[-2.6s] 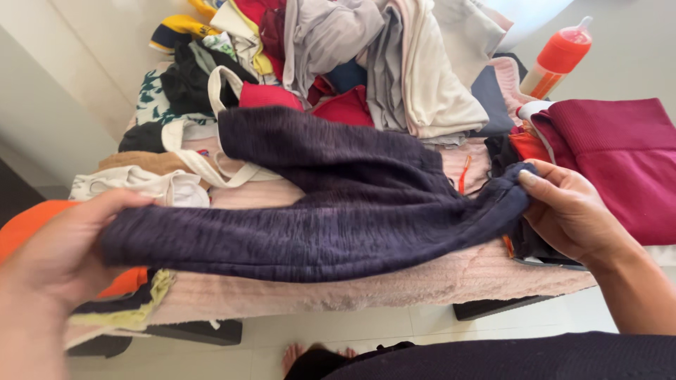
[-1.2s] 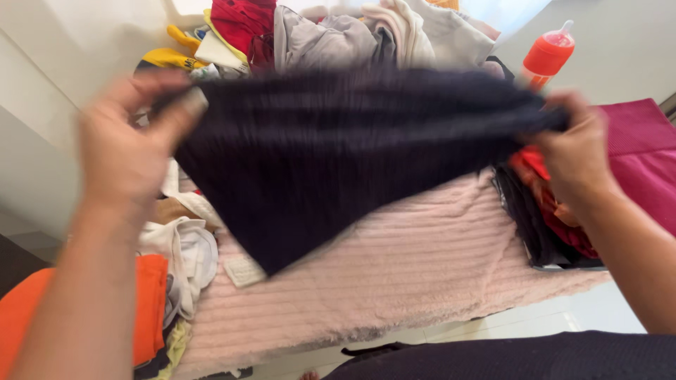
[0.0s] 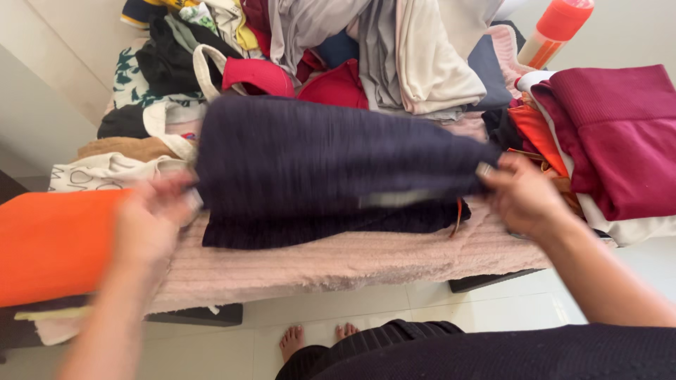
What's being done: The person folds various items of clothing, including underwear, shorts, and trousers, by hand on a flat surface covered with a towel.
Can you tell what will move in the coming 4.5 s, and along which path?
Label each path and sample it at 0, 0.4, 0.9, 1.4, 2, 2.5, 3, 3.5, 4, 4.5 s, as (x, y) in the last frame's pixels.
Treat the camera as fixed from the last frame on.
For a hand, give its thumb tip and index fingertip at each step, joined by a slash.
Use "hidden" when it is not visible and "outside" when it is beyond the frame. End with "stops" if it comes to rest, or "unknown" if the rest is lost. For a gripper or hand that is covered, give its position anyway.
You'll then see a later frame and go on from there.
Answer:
dark navy shorts: (333, 164) (341, 177) (339, 178) (347, 193) (352, 207) (346, 212) (340, 89) (316, 188) (313, 189) (336, 218)
left hand: (196, 201)/(186, 179) (232, 229)/(214, 230) (207, 204)/(201, 191) (230, 228)/(202, 218) (238, 229)/(214, 215) (259, 190)/(251, 181) (189, 114)/(161, 63) (206, 219)/(190, 231) (201, 235)/(191, 254) (228, 276)/(218, 275)
right hand: (482, 165)/(478, 158) (461, 205)/(468, 195) (480, 206)/(483, 203) (480, 222)/(478, 221) (500, 215)/(486, 217) (461, 181)/(453, 187) (492, 128)/(485, 106) (448, 194)/(454, 187) (438, 180)/(437, 185) (453, 224)/(461, 214)

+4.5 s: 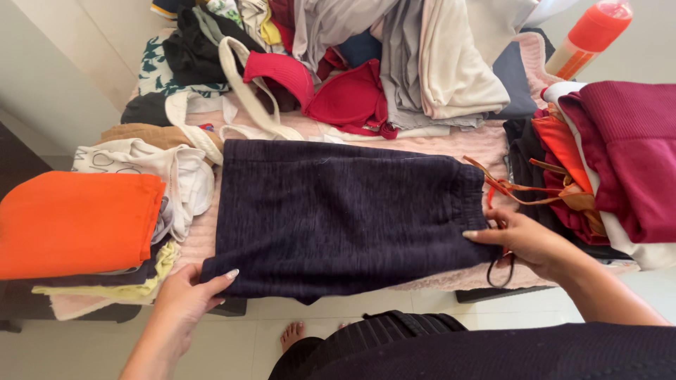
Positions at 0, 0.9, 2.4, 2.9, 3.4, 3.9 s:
dark navy shorts: (346, 220) (345, 219) (349, 218) (351, 219) (342, 87) (352, 219)
cream fabric bag strap: (217, 142) (217, 142) (217, 142) (217, 142) (217, 142) (268, 161)
left hand: (234, 272)/(224, 270) (216, 252)/(202, 240) (264, 220)/(219, 193) (245, 208)/(232, 206) (209, 142)/(202, 119) (223, 198)/(232, 209)
right hand: (467, 232)/(474, 222) (441, 177)/(452, 147) (417, 198)/(423, 166) (462, 191)/(458, 187) (534, 84)/(527, 67) (473, 181)/(485, 174)

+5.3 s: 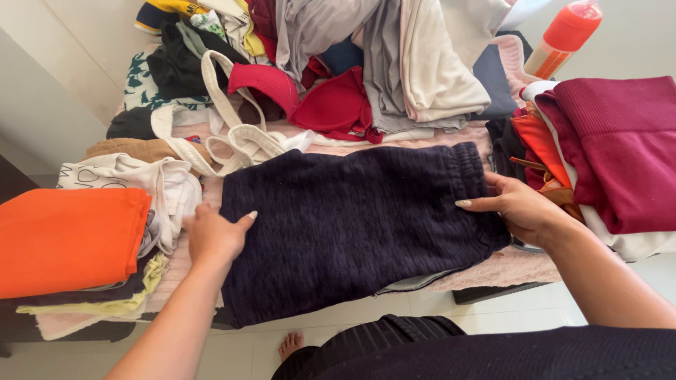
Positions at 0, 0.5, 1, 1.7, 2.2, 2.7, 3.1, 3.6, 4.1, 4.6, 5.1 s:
dark navy shorts: (354, 225) (339, 222) (341, 225) (345, 221) (347, 223) (352, 220) (350, 233) (336, 232) (324, 224) (342, 135) (376, 127)
left hand: (255, 216)/(209, 209) (237, 217)/(216, 211) (229, 215)/(214, 223) (221, 244)/(210, 253) (250, 185)/(240, 168) (281, 172)/(274, 148) (350, 225)/(355, 164) (373, 178)/(360, 148) (363, 159)/(364, 179) (334, 26)/(346, 18) (315, 158)/(295, 154)
right hand: (464, 204)/(454, 182) (453, 198)/(472, 173) (469, 199)/(481, 184) (477, 214)/(476, 187) (459, 176)/(454, 155) (451, 190)/(457, 161) (391, 267)/(400, 222) (426, 263)/(420, 272) (418, 239)/(412, 241) (453, 93)/(431, 85) (460, 149)/(447, 151)

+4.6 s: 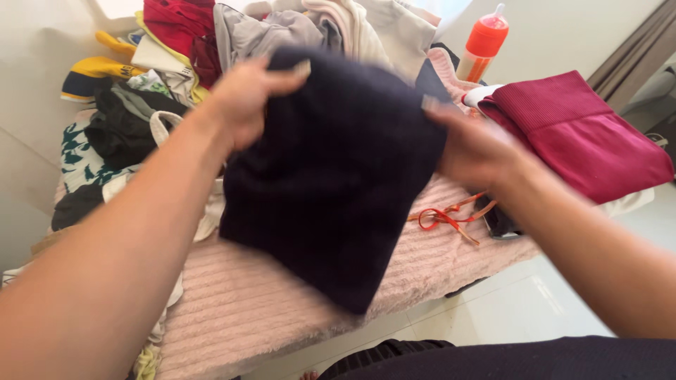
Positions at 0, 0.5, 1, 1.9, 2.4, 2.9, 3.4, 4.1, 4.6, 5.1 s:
dark navy shorts: (333, 169) (362, 153) (371, 214) (370, 229) (367, 222) (367, 233) (358, 242) (352, 285) (356, 263) (351, 258)
left hand: (308, 67)/(317, 57) (312, 198)/(285, 196) (338, 254)/(320, 261) (372, 242)/(351, 221) (305, 221)/(285, 195) (335, 230)/(340, 197) (300, 325)/(330, 267) (286, 264)/(289, 287) (303, 239)/(293, 239) (361, 241)/(363, 210)
right hand: (430, 108)/(404, 103) (446, 157)/(431, 160) (430, 239)/(420, 208) (394, 249)/(382, 235) (403, 220)/(398, 193) (410, 225)/(402, 202) (444, 309)/(427, 248) (436, 290)/(422, 271) (422, 238)/(419, 246) (366, 243)/(373, 209)

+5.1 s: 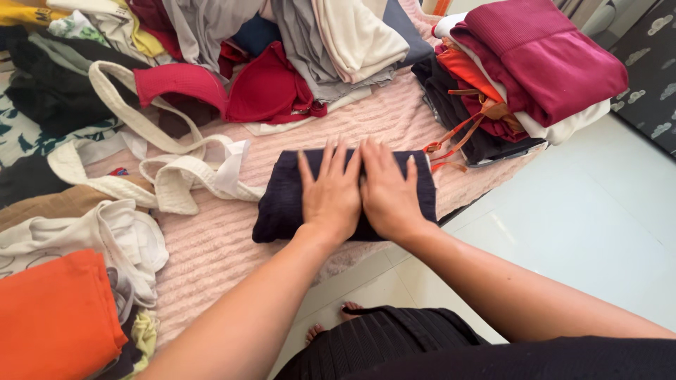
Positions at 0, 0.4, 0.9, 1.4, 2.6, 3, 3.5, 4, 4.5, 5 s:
dark navy shorts: (349, 195) (352, 186) (352, 187) (350, 186) (319, 205) (332, 173) (457, 107) outside outside outside
left hand: (358, 177)/(358, 144) (346, 194)/(337, 162) (349, 221)/(335, 167) (284, 214)/(295, 180) (312, 209)/(286, 170) (284, 186)/(236, 174) (405, 120)/(392, 103) outside outside (602, 9)/outside
right hand: (363, 180)/(366, 143) (369, 189)/(383, 154) (375, 225)/(382, 166) (426, 196)/(415, 170) (368, 253)/(336, 192) (374, 182)/(361, 152) (484, 133)/(458, 113) outside outside outside

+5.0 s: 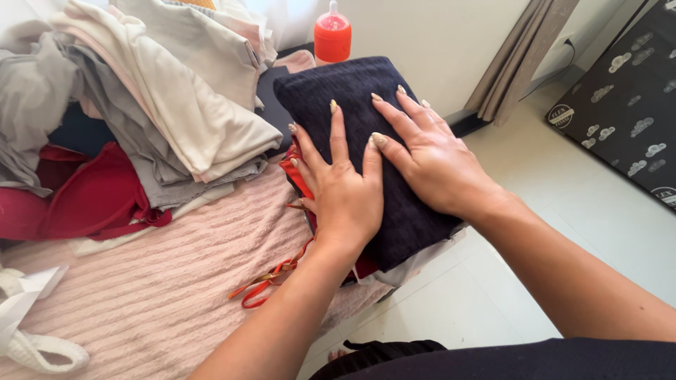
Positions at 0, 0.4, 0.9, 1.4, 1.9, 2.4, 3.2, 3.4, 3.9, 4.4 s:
dark navy shorts: (370, 158) (363, 150) (329, 164) (17, 199) stops
grey underwear: (32, 100) (32, 100) (32, 100) (32, 100) (63, 117) (84, 171) (139, 273) (128, 292) (165, 321) (99, 352)
left hand: (376, 153)/(334, 118) (361, 138)/(324, 110) (348, 154)/(305, 117) (142, 243)/(113, 221) (21, 233)/(6, 210) outside outside/(20, 325) outside/(12, 353) (49, 344)/(38, 337) outside
right hand: (381, 144)/(380, 101) (364, 135)/(365, 96) (349, 145)/(342, 89) (139, 246)/(122, 217) (25, 268)/(20, 246) outside/(17, 196) (83, 278)/(95, 268) (90, 288)/(85, 271) (121, 321)/(119, 305) outside

